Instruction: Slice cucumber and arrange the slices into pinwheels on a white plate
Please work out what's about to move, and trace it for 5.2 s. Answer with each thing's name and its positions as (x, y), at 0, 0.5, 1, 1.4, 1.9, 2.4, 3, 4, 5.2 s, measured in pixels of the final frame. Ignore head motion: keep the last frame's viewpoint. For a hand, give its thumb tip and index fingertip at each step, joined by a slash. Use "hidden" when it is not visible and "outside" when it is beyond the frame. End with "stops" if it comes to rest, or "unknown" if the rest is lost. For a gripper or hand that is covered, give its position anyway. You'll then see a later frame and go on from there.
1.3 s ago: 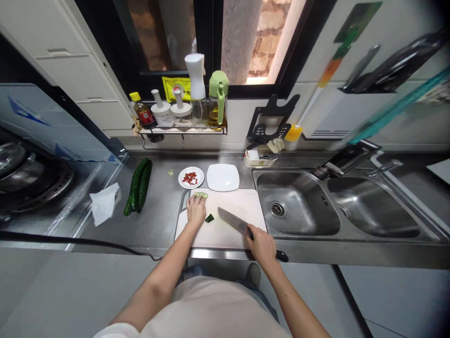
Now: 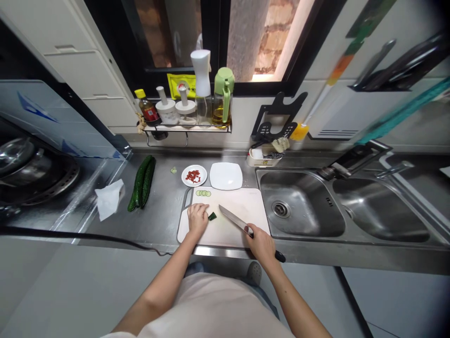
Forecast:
kitchen knife with black handle: (241, 225) (233, 221) (226, 223) (225, 223) (224, 225) (227, 230) (222, 224) (220, 221) (217, 219)
left hand: (204, 211)/(209, 206) (210, 214)/(212, 213) (214, 218)/(216, 218) stops
right hand: (247, 231)/(247, 227) (238, 227)/(237, 225) (230, 230)/(232, 233) (230, 230)/(232, 232) (231, 233)/(231, 234) (236, 242)/(234, 241) (229, 231)/(227, 232) (226, 229)/(225, 229) (224, 226)/(222, 226)

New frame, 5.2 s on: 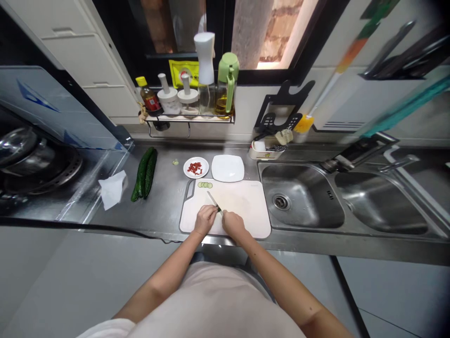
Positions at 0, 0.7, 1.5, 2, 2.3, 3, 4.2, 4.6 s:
kitchen knife with black handle: (219, 209) (227, 220) (218, 208) (223, 213) (227, 220) (231, 222) (236, 221) (239, 221)
left hand: (216, 211)/(219, 210) (216, 211)/(219, 210) (215, 211)/(219, 210) (215, 211)/(219, 210) (215, 210)/(218, 210) (215, 209)/(217, 209) (223, 206)/(223, 201) (227, 205)/(226, 206)
right hand: (226, 216)/(224, 217) (234, 229)/(233, 230) (225, 216)/(223, 214) (229, 221)/(227, 221) (234, 228)/(233, 228) (238, 230)/(237, 231) (238, 230)/(239, 218) (241, 229)/(242, 218)

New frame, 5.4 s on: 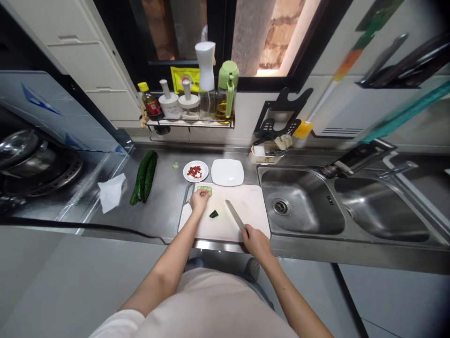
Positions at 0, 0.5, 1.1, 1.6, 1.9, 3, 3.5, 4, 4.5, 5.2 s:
kitchen knife with black handle: (239, 222) (240, 222) (239, 222) (239, 222) (239, 222) (237, 221) (237, 220) (227, 218) (223, 217) (222, 217)
left hand: (210, 192)/(208, 192) (209, 189)/(210, 188) (211, 196)/(214, 193) (212, 197)/(214, 193) (213, 197)/(214, 193) (214, 215)/(215, 212) (213, 212)/(214, 209) (213, 212)/(215, 211) stops
right hand: (245, 230)/(245, 232) (245, 229)/(245, 233) (245, 230)/(245, 233) (244, 230)/(245, 233) (245, 230)/(245, 233) (244, 231)/(243, 231) (243, 230)/(243, 230) (233, 225)/(233, 226) (229, 225)/(230, 226) (229, 226)/(228, 227)

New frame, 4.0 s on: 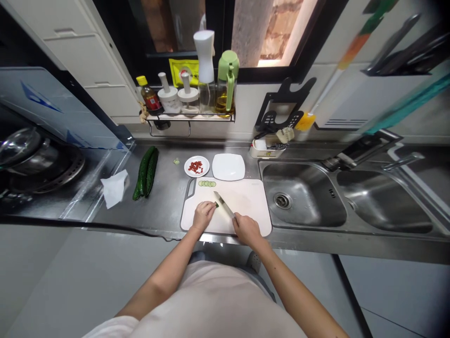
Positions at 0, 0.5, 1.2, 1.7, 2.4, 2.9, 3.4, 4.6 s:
kitchen knife with black handle: (229, 211) (225, 211) (224, 211) (228, 217) (222, 209) (226, 214) (223, 210) (220, 206)
right hand: (235, 219)/(235, 220) (231, 219)/(232, 220) (230, 219)/(230, 220) (236, 227)/(235, 227) (228, 216)/(227, 217) (232, 224)/(231, 224) (229, 218)/(227, 219) (227, 214)/(224, 214)

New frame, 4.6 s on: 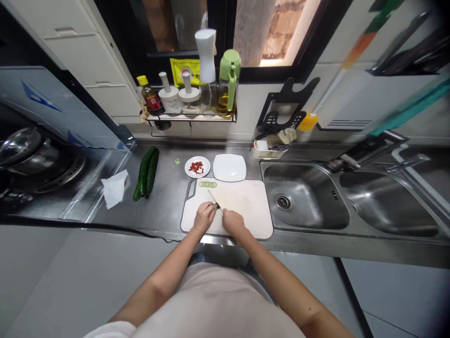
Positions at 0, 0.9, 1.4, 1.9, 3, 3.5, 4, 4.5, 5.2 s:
kitchen knife with black handle: (220, 207) (219, 207) (225, 215) (232, 221) (243, 219) (244, 220) (251, 220) (252, 219) (247, 217)
thin cucumber slice: hidden hidden hidden (220, 205) (226, 205) (223, 198) (217, 185) stops
left hand: (215, 208)/(218, 207) (215, 208)/(218, 207) (215, 208)/(218, 207) (215, 208)/(217, 206) (224, 206)/(225, 198) (223, 197)/(223, 197) (217, 185)/(217, 185) (216, 184)/(217, 184) (208, 196)/(209, 195)
right hand: (227, 216)/(224, 216) (227, 215)/(224, 214) (233, 224)/(232, 225) (239, 232)/(238, 233) (247, 228)/(247, 214) (253, 231)/(252, 217) (258, 231)/(257, 219) (259, 231)/(258, 220) (254, 226)/(252, 221)

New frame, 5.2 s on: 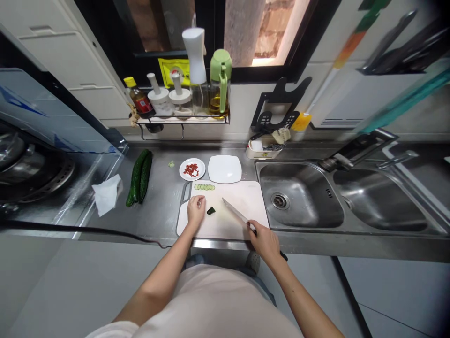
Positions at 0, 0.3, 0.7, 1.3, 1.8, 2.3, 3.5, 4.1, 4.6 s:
kitchen knife with black handle: (243, 219) (236, 215) (232, 218) (225, 219) (223, 218) (224, 221) (223, 221) (221, 218) (219, 216)
left hand: (203, 199)/(205, 198) (207, 209)/(208, 209) (208, 209)/(210, 208) (211, 211)/(213, 209) stops
right hand: (250, 228)/(248, 223) (244, 225)/(242, 223) (236, 225)/(238, 228) (229, 225)/(230, 226) (228, 226)/(229, 227) (233, 234)/(231, 233) (231, 231)/(229, 232) (228, 227)/(227, 228) (227, 225)/(226, 225)

